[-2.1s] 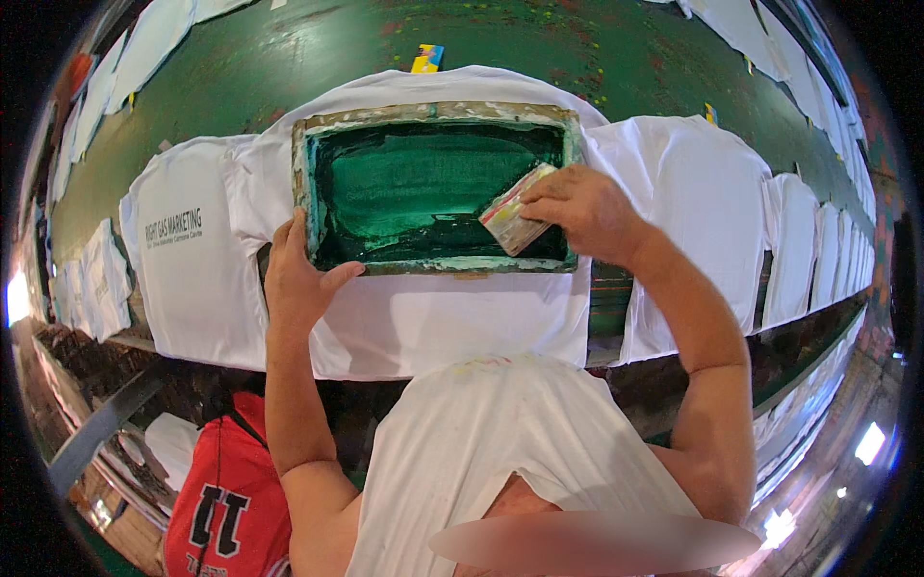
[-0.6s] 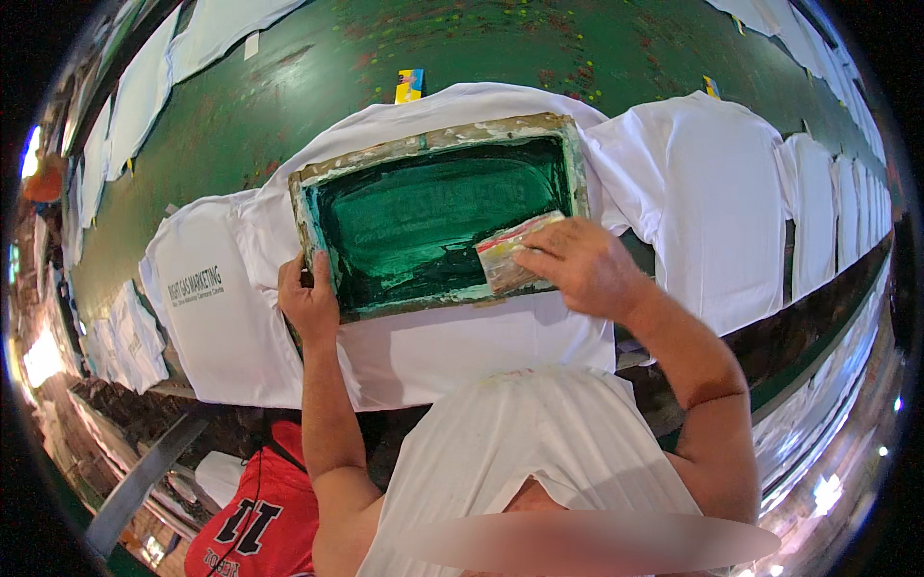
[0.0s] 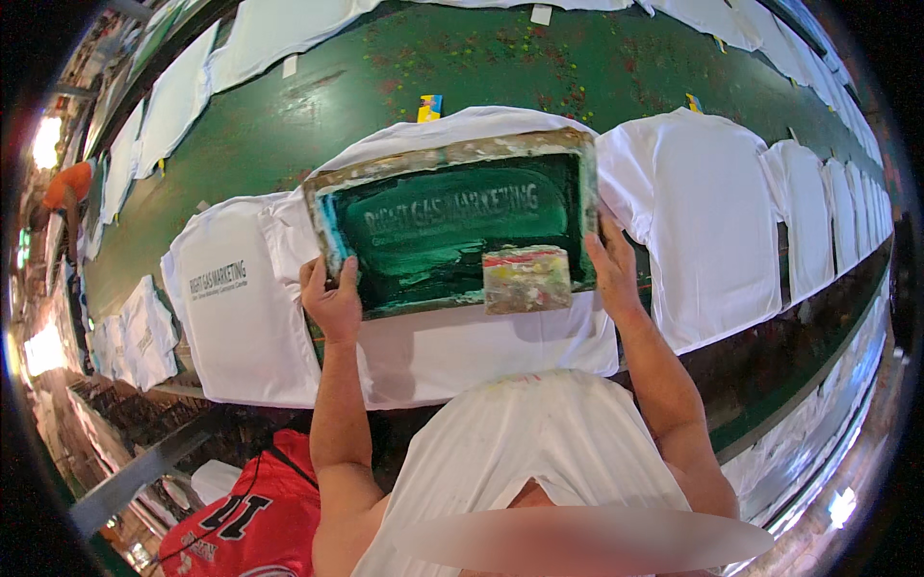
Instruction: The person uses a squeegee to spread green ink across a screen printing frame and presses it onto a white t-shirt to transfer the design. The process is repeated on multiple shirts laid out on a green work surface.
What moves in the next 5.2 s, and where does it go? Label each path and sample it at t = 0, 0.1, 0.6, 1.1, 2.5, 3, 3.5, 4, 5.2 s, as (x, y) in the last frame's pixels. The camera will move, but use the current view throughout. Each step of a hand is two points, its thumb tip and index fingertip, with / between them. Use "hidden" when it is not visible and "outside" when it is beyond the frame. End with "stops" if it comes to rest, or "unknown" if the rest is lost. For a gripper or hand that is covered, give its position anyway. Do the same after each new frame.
wooden screen printing frame with green ink: (456, 222) (484, 235) (651, 326) (714, 317) (761, 258) (710, 220) (707, 211) stops
paint-stained squeegee: (527, 280) (558, 293) (677, 403) (728, 386) (789, 308) (751, 263) (752, 253) (753, 250) (746, 246)
left hand: (353, 257)/(339, 256) (375, 267)/(359, 258) (571, 316)/(560, 280) (666, 308)/(660, 282) (724, 274)/(717, 242) (644, 253)/(628, 222) (642, 244)/(623, 215) (646, 244)/(627, 214) (637, 231)/(620, 202)
right hand: (593, 233)/(595, 207) (627, 255)/(625, 228) (739, 386)/(730, 364) (764, 369)/(758, 349) (809, 292)/(799, 277) (772, 233)/(764, 221) (769, 226)/(763, 214) (770, 226)/(765, 214) (766, 218)/(762, 205)

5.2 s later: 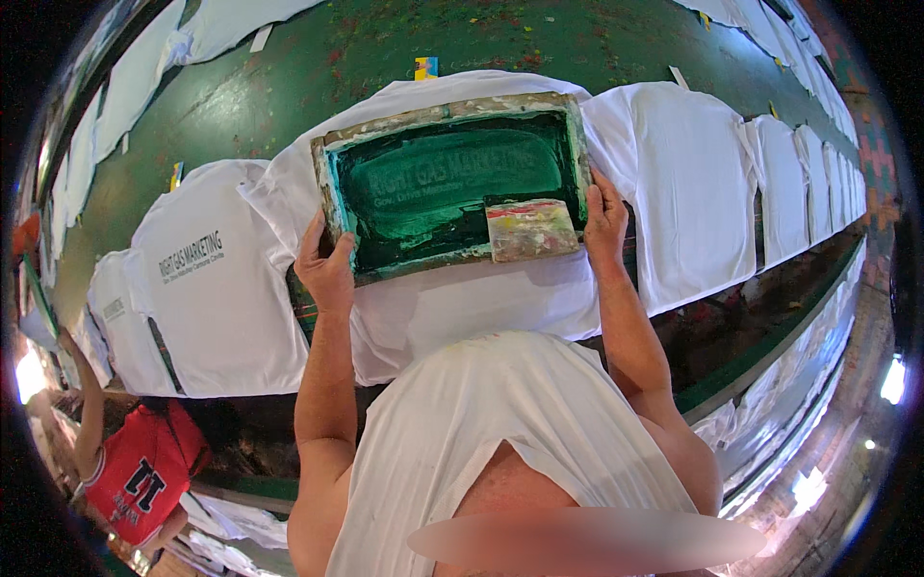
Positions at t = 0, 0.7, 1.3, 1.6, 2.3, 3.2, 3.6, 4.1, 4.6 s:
paint-stained squeegee: (531, 231) (522, 227) (525, 226) (500, 222) (424, 184) (464, 178) (468, 179) (508, 147) (458, 185)
left hand: (348, 235)/(324, 208) (341, 228)/(319, 203) (346, 222)/(325, 197) (353, 215)/(331, 189) (361, 210)/(345, 183) (360, 215)/(325, 189) (386, 253)/(322, 212) (390, 264)/(326, 212) (401, 267)/(328, 222)
right hand: (590, 187)/(590, 168) (584, 186)/(583, 168) (553, 238)/(536, 216) (535, 232)/(513, 214) (459, 182)/(436, 173) (499, 177)/(473, 171) (505, 188)/(470, 176) (541, 155)/(513, 138) (496, 179)/(466, 169)

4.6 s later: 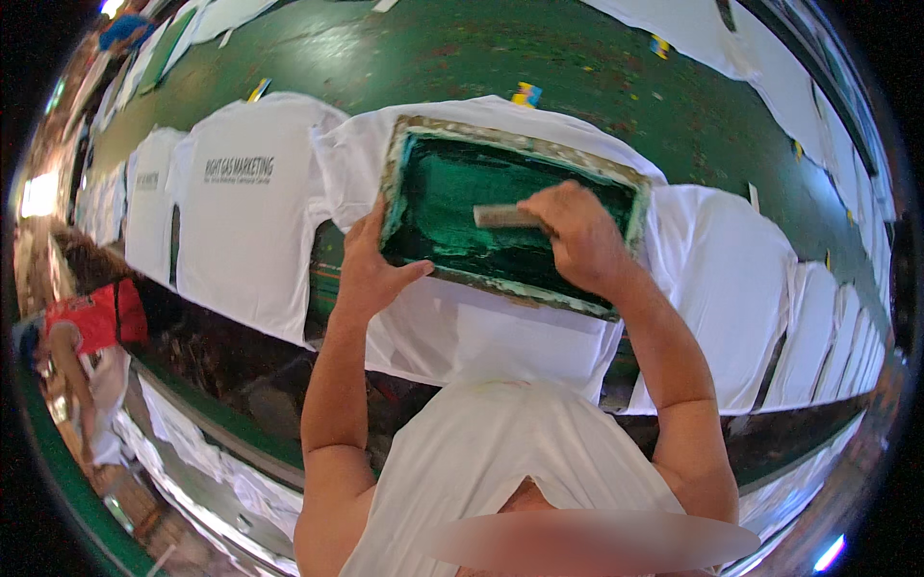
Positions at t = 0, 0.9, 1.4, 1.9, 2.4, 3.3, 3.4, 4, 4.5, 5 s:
wooden screen printing frame with green ink: (513, 213) (509, 222) (506, 218) (512, 211) (508, 221) (512, 214) (531, 232) (639, 379) (703, 380) (728, 367)
paint-stained squeegee: (513, 216) (550, 234) (576, 266) (436, 176) (552, 229) (560, 288) (579, 309) (635, 453) (703, 444) (735, 426)
left hand: (427, 269)/(379, 197) (416, 276)/(375, 199) (413, 274)/(371, 201) (428, 273)/(378, 197) (381, 218)/(371, 193) (384, 209)/(368, 174) (402, 220)/(387, 185) (570, 351)/(574, 306) (659, 371)/(656, 336) (690, 374)/(690, 350)
right hand: (550, 226)/(526, 204) (583, 235)/(557, 232) (598, 287)/(585, 266) (477, 194)/(447, 173) (588, 232)/(556, 227) (627, 278)/(639, 252) (651, 302)/(657, 273) (684, 455)/(691, 436) (730, 440)/(738, 422) (764, 411)/(758, 391)

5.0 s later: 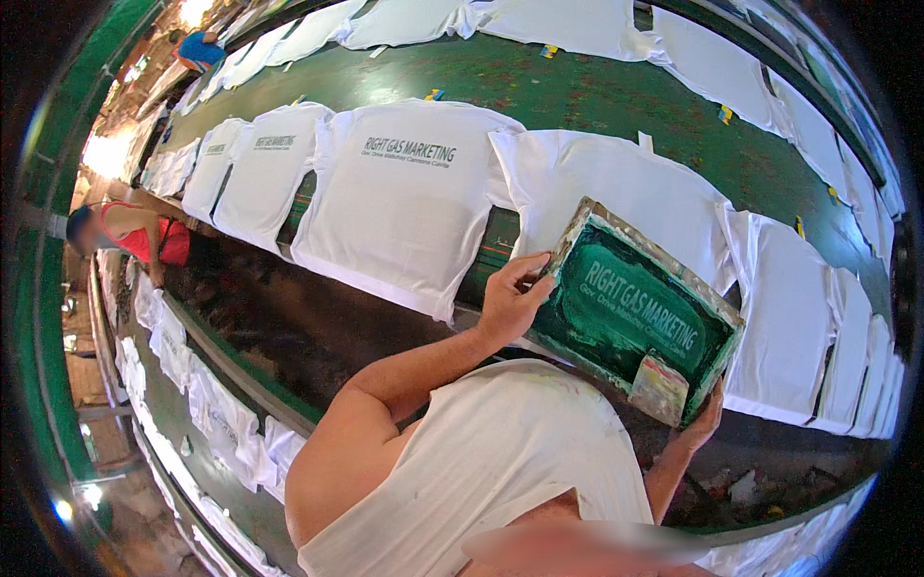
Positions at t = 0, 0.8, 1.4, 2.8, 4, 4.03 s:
wooden screen printing frame with green ink: (637, 310) (667, 306) (624, 235) (633, 228) (625, 230) (625, 229)
paint-stained squeegee: (658, 389) (687, 377) (663, 296) (676, 287) (659, 287) (659, 287)
left hand: (550, 282)/(547, 257) (583, 279)/(581, 245) (530, 226)/(524, 199) (549, 222)/(543, 197) (532, 216)/(527, 194) (532, 217)/(528, 194)
right hand: (721, 396)/(716, 375) (739, 387)/(737, 369) (710, 293)/(714, 279) (728, 288)/(732, 281) (707, 278)/(711, 267) (707, 278)/(711, 267)

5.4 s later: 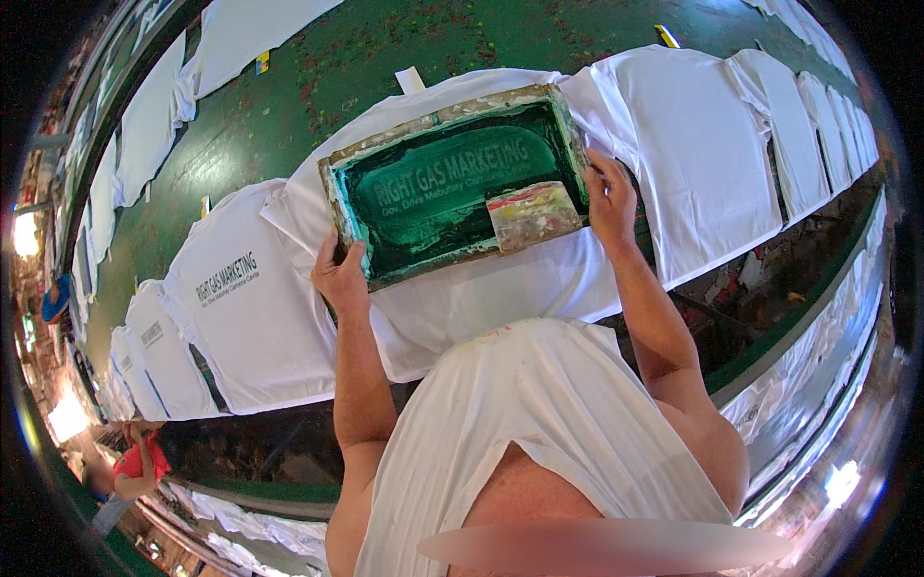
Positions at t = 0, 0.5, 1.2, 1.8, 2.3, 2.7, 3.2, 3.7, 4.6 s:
paint-stained squeegee: (533, 216) (518, 197) (432, 202) (388, 161) (437, 248) (455, 150) (506, 158) (521, 212) (387, 197)
left hand: (358, 242)/(340, 226) (365, 234)/(350, 214) (374, 228)/(361, 206) (405, 257)/(340, 221) (417, 275)/(352, 232) (415, 272)/(349, 229) (409, 269)/(345, 229) (403, 271)/(340, 232) (413, 276)/(350, 231)
right hand: (581, 175)/(582, 153) (556, 209)/(532, 192) (466, 194)/(445, 186) (418, 155)/(393, 149) (467, 248)/(439, 239) (492, 150)/(462, 142) (544, 153)/(514, 145) (548, 220)/(518, 206) (417, 171)/(389, 184)

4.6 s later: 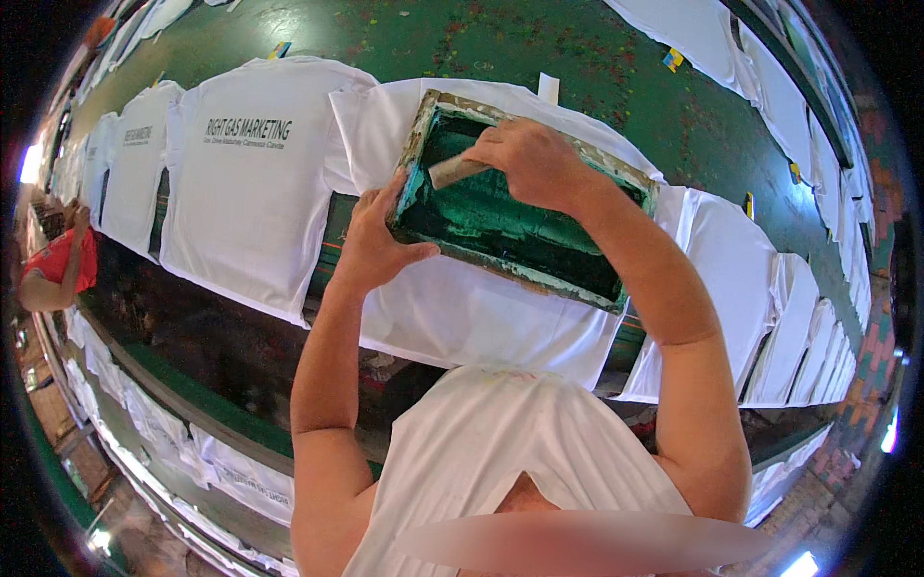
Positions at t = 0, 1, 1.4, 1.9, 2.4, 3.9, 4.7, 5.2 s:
wooden screen printing frame with green ink: (523, 201) (521, 205) (523, 201) (515, 208) (511, 206) (659, 383) (706, 363) (712, 375)
paint-stained squeegee: (462, 167) (540, 222) (458, 170) (585, 234) (563, 279) (643, 462) (710, 423) (714, 432)
left hand: (429, 252)/(402, 171) (423, 256)/(391, 173) (428, 259)/(395, 173) (396, 197)/(378, 166) (402, 182)/(388, 174) (618, 354)/(620, 316) (671, 363)/(667, 331) (680, 355)/(678, 317)
right hand: (506, 166)/(474, 158) (577, 238)/(557, 215) (501, 175)/(473, 164) (615, 243)/(590, 231) (565, 317)/(573, 283) (686, 471)/(685, 444) (738, 414)/(732, 392) (745, 427)/(741, 409)

